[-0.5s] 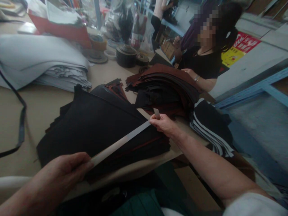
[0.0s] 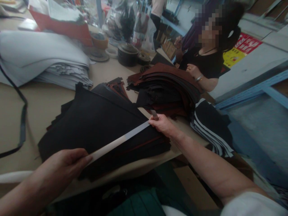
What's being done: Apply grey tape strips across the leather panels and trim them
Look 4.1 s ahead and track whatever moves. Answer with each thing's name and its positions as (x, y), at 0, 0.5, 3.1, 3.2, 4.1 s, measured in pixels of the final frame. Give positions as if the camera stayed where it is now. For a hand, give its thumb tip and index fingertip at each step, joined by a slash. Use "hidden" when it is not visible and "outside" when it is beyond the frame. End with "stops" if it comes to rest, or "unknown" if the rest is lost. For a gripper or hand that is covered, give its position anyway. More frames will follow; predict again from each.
small cutting knife: (154, 115) (143, 116) (84, 174) (84, 175) (71, 185)
roll of paper-backed grey tape with loose length: (120, 141) (116, 144) outside outside outside
right hand: (149, 121)/(151, 123) (138, 126)/(139, 128) (87, 174)/(81, 178) (88, 173)/(81, 178) (72, 190)/(65, 184)

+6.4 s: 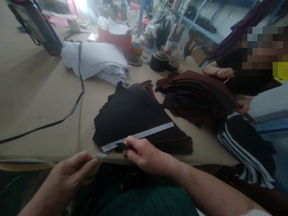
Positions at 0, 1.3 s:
small cutting knife: (122, 146) (158, 106)
roll of paper-backed grey tape with loose length: (98, 158) (102, 132)
left hand: (100, 159)/(95, 169) (103, 131)/(101, 139)
right hand: (125, 152)/(125, 155) (152, 111)/(154, 107)

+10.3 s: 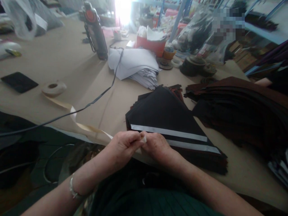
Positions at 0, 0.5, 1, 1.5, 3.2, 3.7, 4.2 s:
small cutting knife: (160, 146) (172, 149) (154, 146) (134, 143) (136, 138) (129, 140) (123, 141)
roll of paper-backed grey tape with loose length: (140, 140) (142, 147) (139, 138) (121, 138) (40, 126) (40, 103) (71, 129)
left hand: (141, 142)/(135, 151) (142, 147)/(137, 153) (140, 142)/(137, 149) (123, 141)/(121, 152) (56, 127)/(54, 122) (46, 113)/(40, 111) (76, 148)/(82, 144)
right hand: (143, 142)/(142, 143) (166, 141)/(163, 142) unknown

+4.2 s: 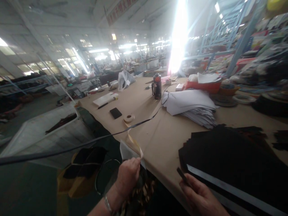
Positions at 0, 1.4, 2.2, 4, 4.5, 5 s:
small cutting knife: (183, 177) (160, 167) (151, 155) outside outside outside
roll of paper-backed grey tape with loose length: (136, 147) (144, 156) (147, 156) outside outside (226, 197)
black leather panel: (225, 196) (225, 196) (225, 196) (225, 196) (225, 196) (251, 212)
left hand: (137, 164)/(140, 163) (139, 136)/(140, 138) (160, 185)/(162, 183) unknown
right hand: (178, 184)/(179, 189) (156, 178)/(158, 177) (149, 165)/(148, 161) unknown

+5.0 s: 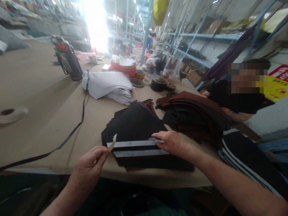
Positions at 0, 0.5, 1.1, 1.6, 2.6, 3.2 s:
small cutting knife: (157, 140) (151, 141) (157, 144) (163, 149) (132, 153) (132, 153)
roll of paper-backed grey tape with loose length: (128, 156) (123, 139) (132, 161) (134, 151) (127, 149) (129, 149)
black leather panel: (135, 127) (135, 129) (144, 154) stops
black leather panel: (142, 154) (141, 154) (151, 184) hidden hidden hidden
right hand: (157, 142)/(152, 137) (159, 143)/(155, 141) (180, 178)/(173, 180) (156, 157)/(151, 153) (131, 152)/(130, 157) (131, 151)/(131, 155)

